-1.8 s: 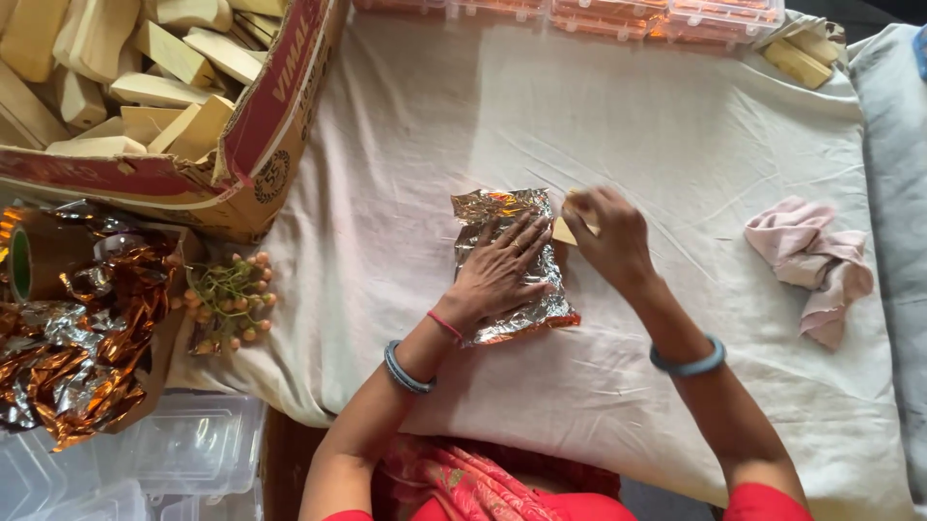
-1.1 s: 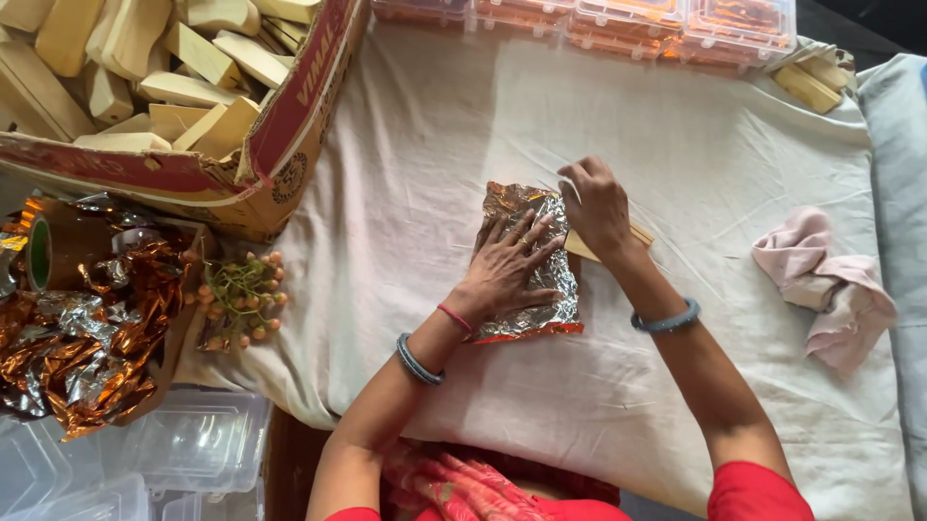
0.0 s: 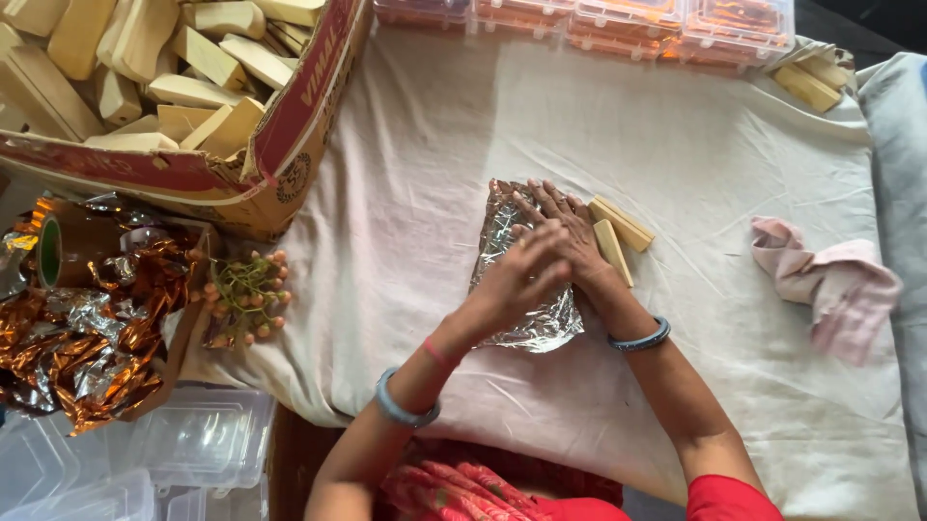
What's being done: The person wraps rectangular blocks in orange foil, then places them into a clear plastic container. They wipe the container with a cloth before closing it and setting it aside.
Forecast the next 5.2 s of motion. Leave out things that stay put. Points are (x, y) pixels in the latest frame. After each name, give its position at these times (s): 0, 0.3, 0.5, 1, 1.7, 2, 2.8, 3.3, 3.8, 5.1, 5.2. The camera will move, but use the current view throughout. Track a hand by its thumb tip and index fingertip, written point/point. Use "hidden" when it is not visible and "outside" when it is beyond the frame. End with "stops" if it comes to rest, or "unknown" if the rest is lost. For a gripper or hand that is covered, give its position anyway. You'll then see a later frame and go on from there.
orange and silver foil sheet: (527, 271) (532, 267) (533, 269) (537, 267) (535, 264) (536, 266) (542, 275) (547, 282) (549, 283) (532, 278) (537, 278)
rectangular wooden block: (613, 253) (613, 253) (613, 253) (621, 250) (526, 226) (526, 210) (522, 212) (530, 214) (528, 215) (551, 222) (556, 225)
grooved rectangular wooden block: (623, 223) (623, 223) (623, 223) (623, 223) (623, 223) (623, 223) (623, 223) (613, 214) (685, 210) stops
left hand: (567, 270)/(565, 232) (553, 231)/(528, 190) (559, 240)/(540, 193) (574, 265)/(542, 201) (569, 266)/(555, 206) (560, 274)/(545, 232) (496, 224)/(482, 176) (495, 222)/(481, 172) (494, 216)/(485, 174) (506, 225)/(518, 194) (531, 243)/(531, 189)
right hand: (515, 234)/(515, 193) (535, 242)/(532, 191) (541, 241)/(547, 197) (622, 276)/(639, 248) (551, 233)/(543, 215) (545, 230)/(554, 202) (552, 233)/(538, 208) (603, 219)/(611, 192) (569, 220)/(569, 206) (589, 218)/(585, 210) (594, 217)/(587, 216)

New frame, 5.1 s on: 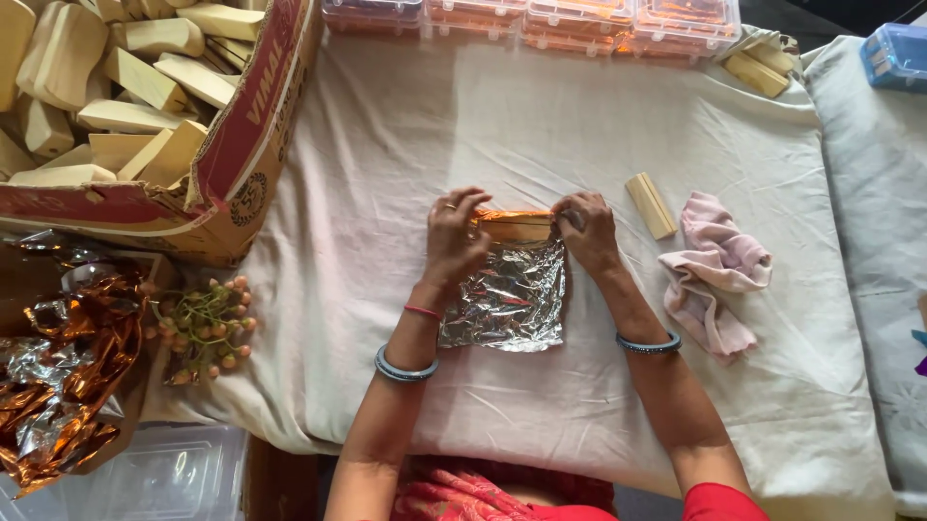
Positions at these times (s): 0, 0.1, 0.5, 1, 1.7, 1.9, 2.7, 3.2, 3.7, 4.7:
orange and silver foil sheet: (508, 281) (513, 281) (518, 274) (520, 268) (517, 265) (519, 265) (520, 267) (519, 267) (516, 277) (512, 273)
left hand: (477, 230)/(488, 198) (504, 246)/(500, 193) (493, 235)/(499, 214) (491, 212)/(489, 209) (489, 211)/(487, 208) (492, 214)/(490, 212) (486, 238)/(484, 224) (483, 234)/(491, 216) (486, 238)/(483, 231) (487, 224)/(480, 209)
right hand: (560, 217)/(555, 209) (565, 216)/(558, 215) (543, 235)/(539, 207) (543, 230)/(546, 201) (533, 242)/(537, 217) (533, 240)/(537, 217) (554, 229)/(552, 224) (551, 226)/(548, 212) (555, 235)/(556, 233) (531, 235)/(537, 214)

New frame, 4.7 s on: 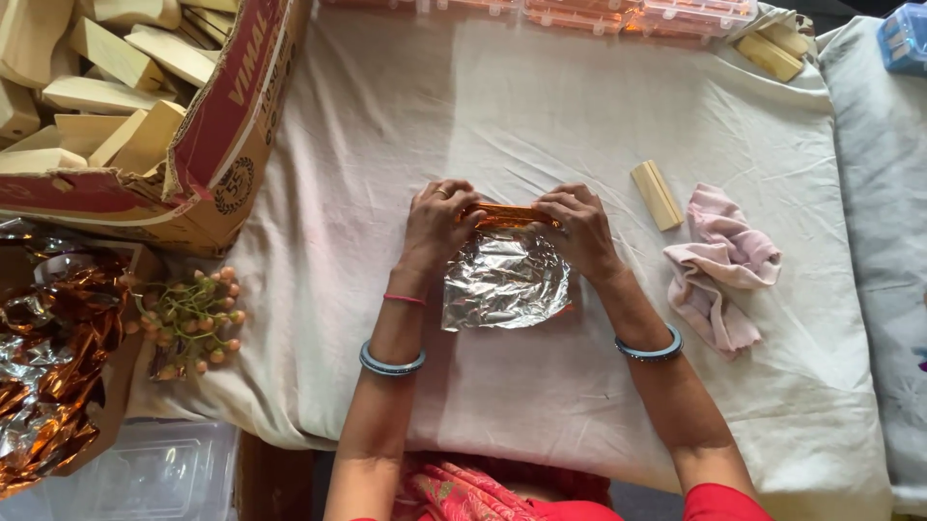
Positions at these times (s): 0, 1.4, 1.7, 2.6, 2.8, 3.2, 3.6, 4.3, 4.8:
orange and silver foil sheet: (508, 266) (520, 247) (529, 240) stops
left hand: (484, 215)/(476, 199) (483, 211)/(492, 183) (522, 237)/(526, 222) (494, 213)/(478, 179) (497, 220)/(496, 185) (491, 221)/(500, 200) (496, 221)/(504, 203) (488, 220)/(484, 218) (504, 224)/(492, 191)
right hand: (529, 227)/(536, 206) (538, 218)/(554, 202) (542, 215)/(555, 198) (545, 220)/(551, 196) (545, 219)/(553, 192) (543, 221)/(548, 187) (544, 214)/(548, 192) (543, 216)/(548, 206) (539, 220)/(547, 214)

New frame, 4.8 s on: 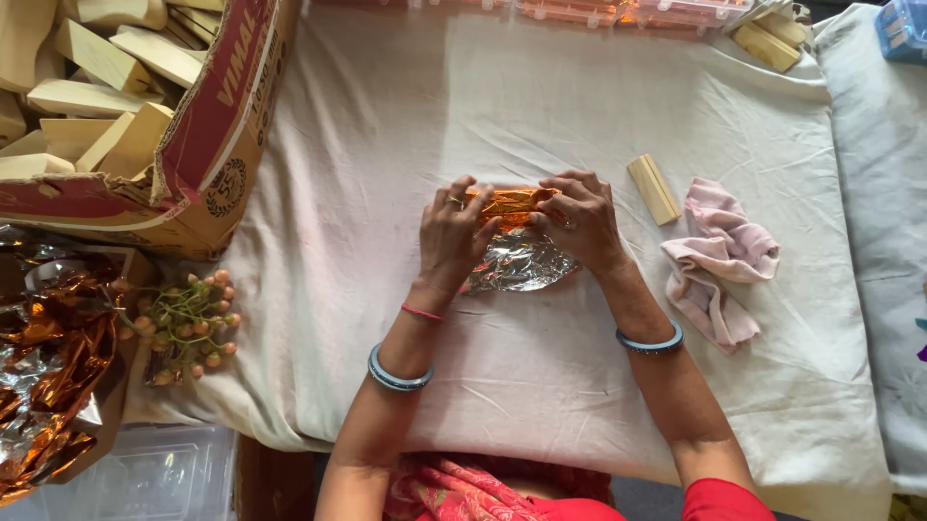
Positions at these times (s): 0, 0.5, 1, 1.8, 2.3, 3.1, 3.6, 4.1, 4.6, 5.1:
orange and silver foil sheet: (519, 236) (515, 219) (511, 218) (513, 211) (512, 215) (512, 219) (513, 205) stops
left hand: (499, 221)/(486, 187) (527, 251)/(524, 249) (534, 252)/(525, 250) (567, 297)/(572, 251) (568, 315)/(572, 266) (570, 311)/(571, 269) (569, 300)/(568, 255) stops
right hand: (534, 216)/(542, 209) (534, 212)/(538, 190) (532, 213)/(534, 187) (542, 200)/(552, 183) (538, 206)/(546, 193) (535, 217)/(540, 196) (534, 210)/(543, 189) (538, 214)/(541, 196) (540, 215)/(537, 205) (540, 217)/(542, 197)

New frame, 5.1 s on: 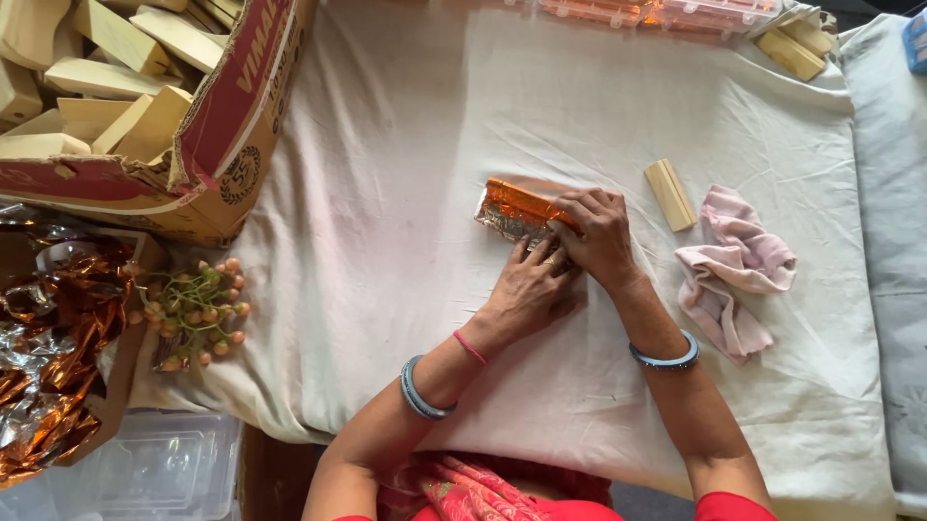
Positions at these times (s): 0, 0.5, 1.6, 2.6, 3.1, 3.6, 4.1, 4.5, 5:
orange and silver foil sheet: (527, 211) (530, 215) (531, 212) (535, 218) (542, 188) (582, 115) stops
grooved rectangular wooden block: (671, 195) (671, 195) (671, 195) (671, 195) (671, 195) (671, 195) (671, 195) (655, 187) (606, 210)
left hand: (574, 304)/(581, 261) (575, 298)/(578, 262) (576, 291)/(570, 270) (513, 223)/(522, 200) (514, 235)/(516, 195) (512, 248)/(519, 244) (512, 244)/(516, 242) (514, 244)/(519, 239) (533, 256)/(526, 237)
right hand: (553, 219)/(556, 199) (557, 225)/(551, 204) (549, 230)/(551, 198) (546, 232)/(543, 213) (556, 203)/(552, 180) (592, 130)/(592, 106) (597, 129)/(601, 91) (654, 174)/(678, 141) (603, 211)/(600, 181)

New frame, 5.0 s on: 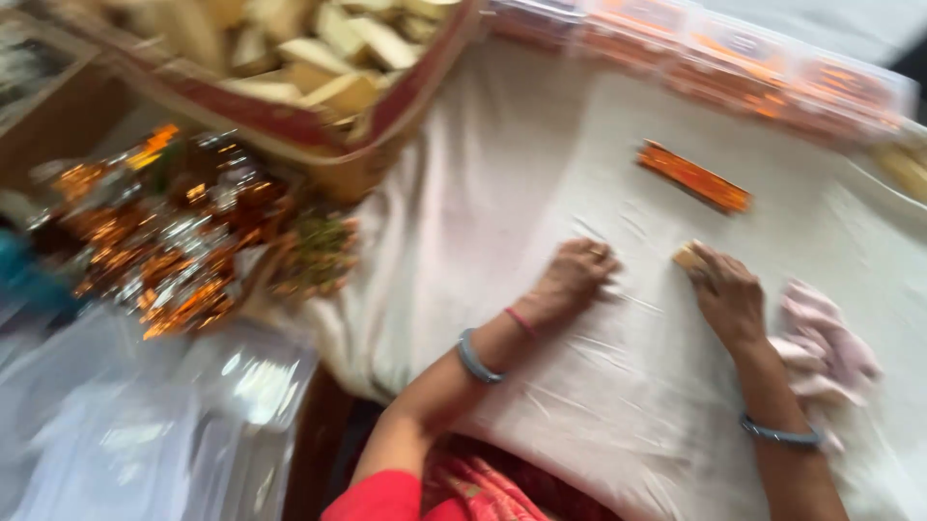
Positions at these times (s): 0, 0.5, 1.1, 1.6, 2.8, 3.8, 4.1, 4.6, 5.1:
grooved rectangular wooden block: (698, 266) (664, 252) (655, 241) (659, 242) (650, 250) stops
crumpled orange foil piece: hidden hidden hidden (169, 224) (226, 189) (266, 182) (259, 188) (208, 169) (257, 181)
left hand: (613, 291)/(612, 272) (436, 190)/(434, 202) (192, 184)/(177, 187) (185, 211)/(165, 216) (263, 212)/(198, 170) (290, 213)/(226, 179) (288, 214)/(232, 185) (214, 223)/(144, 171) (248, 202)/(244, 196)
right hand: (693, 271)/(697, 242) (661, 258)/(665, 234) (659, 252)/(665, 230) (661, 253)/(666, 230) (251, 201)/(214, 190) (329, 199)/(335, 195) (312, 204)/(308, 187) (275, 212)/(249, 193) (301, 184)/(274, 176)

